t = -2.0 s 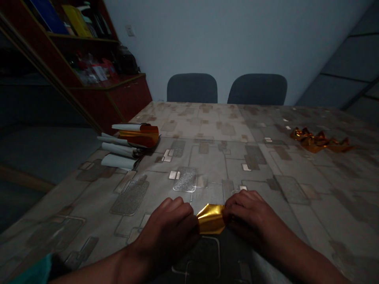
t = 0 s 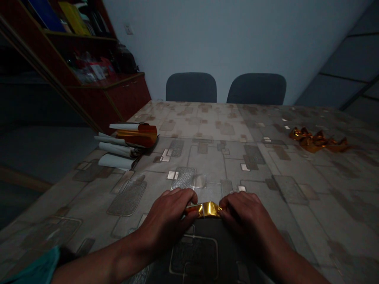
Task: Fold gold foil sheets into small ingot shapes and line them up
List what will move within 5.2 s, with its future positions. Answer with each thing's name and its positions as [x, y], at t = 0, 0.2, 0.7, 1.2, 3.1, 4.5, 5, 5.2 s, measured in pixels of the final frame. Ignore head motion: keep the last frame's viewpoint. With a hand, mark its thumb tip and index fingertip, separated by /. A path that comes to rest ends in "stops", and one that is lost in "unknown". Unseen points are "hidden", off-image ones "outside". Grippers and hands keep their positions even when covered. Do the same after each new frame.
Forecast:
left hand: [195, 209]/[193, 209] [196, 209]/[193, 212] [196, 211]/[198, 211] [202, 211]/[206, 213] unknown
right hand: [223, 208]/[224, 215] [222, 207]/[224, 215] [222, 208]/[224, 215] [220, 208]/[223, 213] [225, 210]/[226, 216] [232, 214]/[226, 223] [223, 212]/[218, 208] [224, 213]/[217, 208]

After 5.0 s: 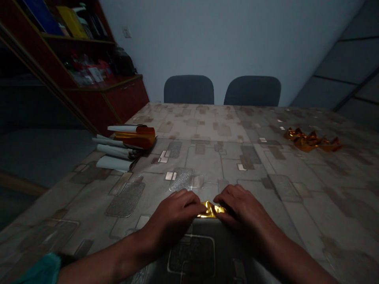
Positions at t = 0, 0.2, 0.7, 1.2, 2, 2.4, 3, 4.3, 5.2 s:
folded gold foil sheet: [210, 210] [206, 210] [205, 209] [207, 209] [205, 191] [204, 194] [210, 184] [202, 196] [203, 195]
left hand: [199, 210]/[204, 211] [194, 208]/[200, 198] [196, 217]/[194, 220] [202, 212]/[198, 200] [194, 191]/[190, 180] [201, 200]/[197, 186] [181, 176]/[197, 179] [202, 197]/[197, 188] [200, 190]/[199, 194]
right hand: [221, 212]/[216, 208] [222, 213]/[214, 208] [222, 216]/[215, 211] [214, 212]/[216, 218] [221, 188]/[226, 193] [218, 189]/[225, 188] [225, 183]/[233, 167] [205, 210]/[206, 197] [204, 209]/[203, 197]

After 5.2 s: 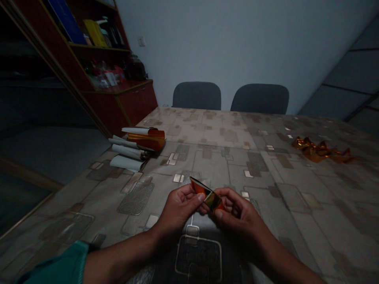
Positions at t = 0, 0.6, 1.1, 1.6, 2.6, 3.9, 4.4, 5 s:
left hand: [208, 194]/[207, 198] [206, 197]/[204, 191] [204, 193]/[202, 192] [206, 193]/[200, 195] [205, 196]/[202, 196] [211, 200]/[207, 194] [205, 192]/[200, 189] [206, 191]/[198, 185]
right hand: [213, 212]/[211, 201] [219, 209]/[212, 194] [221, 207]/[214, 193] [220, 200]/[218, 205] [221, 206]/[220, 209] [216, 205]/[216, 193] [228, 191]/[216, 185] [224, 197]/[216, 187]

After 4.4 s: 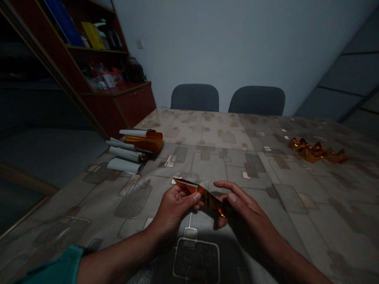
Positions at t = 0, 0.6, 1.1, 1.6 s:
folded gold foil sheet: [204, 197] [203, 195] [203, 207] [213, 198]
left hand: [203, 194]/[198, 191] [203, 193]/[196, 187] [210, 210]/[205, 185] [201, 196]/[204, 182]
right hand: [226, 193]/[214, 187] [222, 199]/[214, 189] [211, 219]/[201, 214] [216, 214]/[213, 202]

